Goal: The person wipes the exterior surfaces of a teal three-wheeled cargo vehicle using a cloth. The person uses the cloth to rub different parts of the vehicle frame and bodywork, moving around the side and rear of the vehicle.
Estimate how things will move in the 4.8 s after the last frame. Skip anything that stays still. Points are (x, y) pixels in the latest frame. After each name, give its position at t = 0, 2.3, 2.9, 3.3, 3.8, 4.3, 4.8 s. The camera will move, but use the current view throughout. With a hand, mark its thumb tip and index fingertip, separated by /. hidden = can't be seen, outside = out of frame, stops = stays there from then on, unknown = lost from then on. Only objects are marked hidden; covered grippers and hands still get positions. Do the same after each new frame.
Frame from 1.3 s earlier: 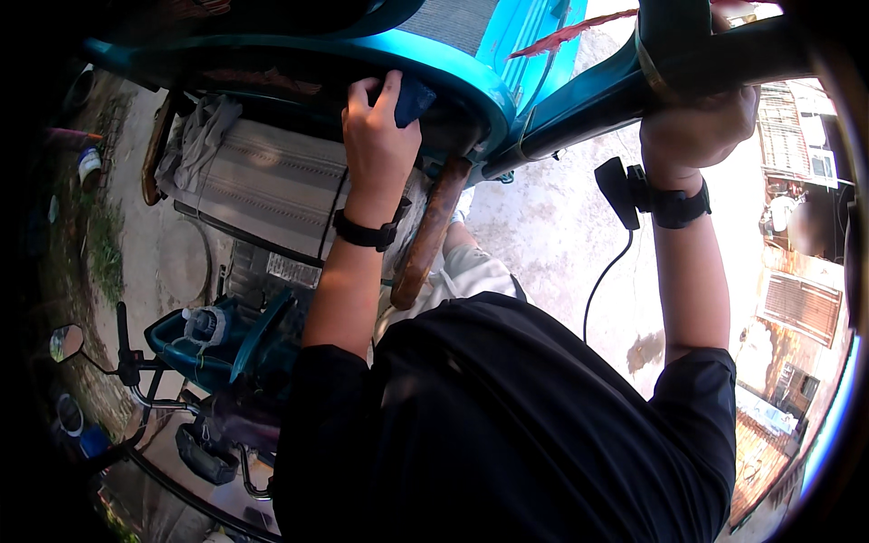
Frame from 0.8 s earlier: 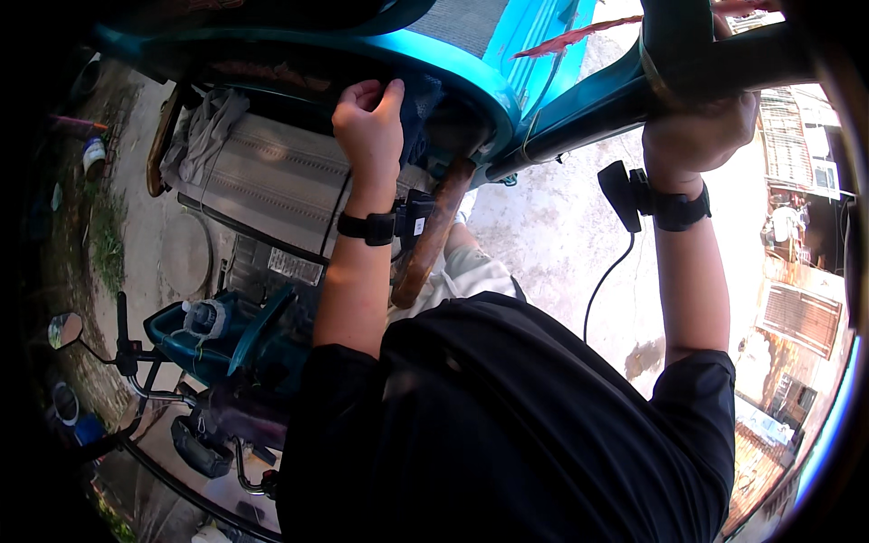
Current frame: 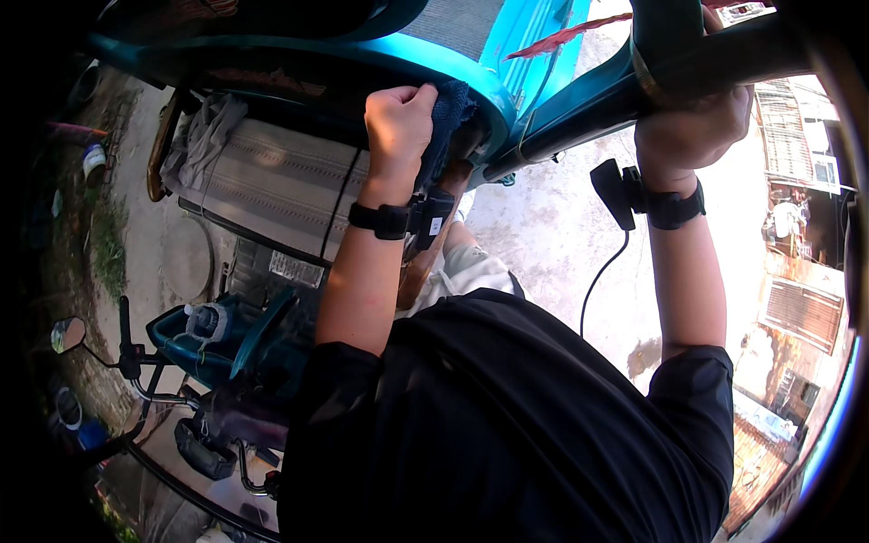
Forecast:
dark blue cleaning cloth: (447, 122) hidden (490, 163) (471, 182) (476, 192) (478, 199) (482, 197)
left hand: (431, 86)/(438, 98) (497, 131)/(486, 150) (493, 147)/(478, 153) (471, 166)/(454, 169) (471, 170)/(465, 160) (473, 170)/(471, 166) (466, 166)/(460, 160)
right hand: (663, 36)/(686, 6) (676, 35)/(712, 12) (675, 38)/(714, 15) (677, 43)/(715, 21) (675, 44)/(711, 22) (675, 45)/(712, 23) (670, 41)/(707, 18)

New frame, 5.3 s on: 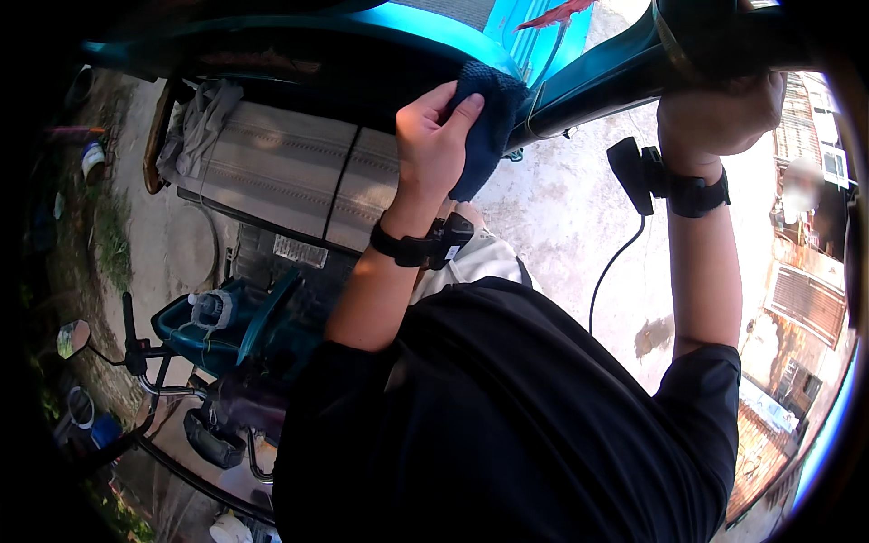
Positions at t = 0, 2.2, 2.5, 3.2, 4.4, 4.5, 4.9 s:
dark blue cleaning cloth: (487, 122) (496, 197) (518, 261) (555, 332) (617, 300) (618, 295) (619, 285)
left hand: (484, 96)/(485, 90) (476, 185)/(473, 166) (480, 285)/(464, 257) (551, 335)/(544, 333) (602, 306)/(595, 291) (602, 299)/(578, 275) (609, 287)/(595, 256)

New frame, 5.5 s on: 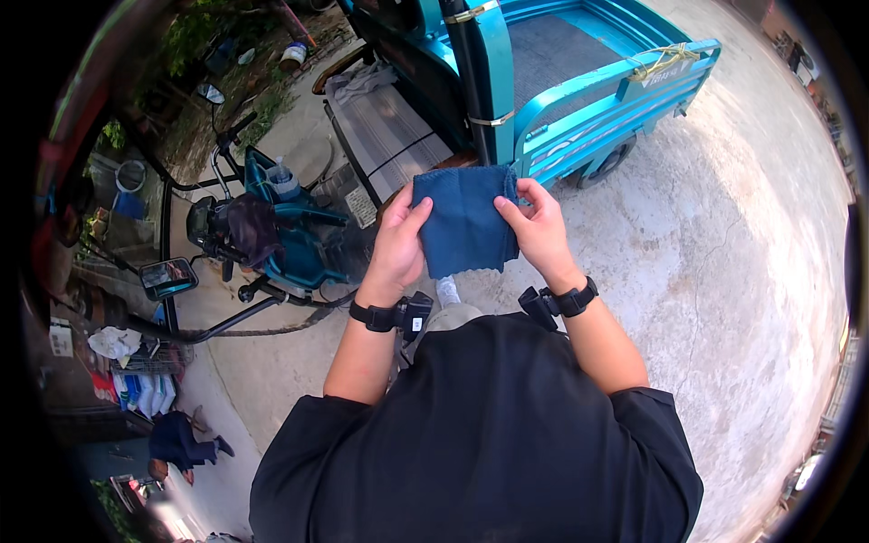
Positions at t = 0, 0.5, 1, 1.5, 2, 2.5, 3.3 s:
dark blue cleaning cloth: (466, 220) (450, 228) (471, 174) (470, 48) (466, 84) (473, 72) (468, 54)
left hand: (428, 197)/(439, 176) (429, 198)/(440, 182) (460, 157)/(462, 148) (436, 73)/(446, 64) (432, 81)/(439, 78) stops
right hand: (497, 201)/(503, 192) (468, 232)/(467, 206) (465, 199)/(489, 149) (481, 70)/(488, 42) (481, 111)/(477, 73) (477, 92)/(482, 58) (475, 73)/(483, 48)

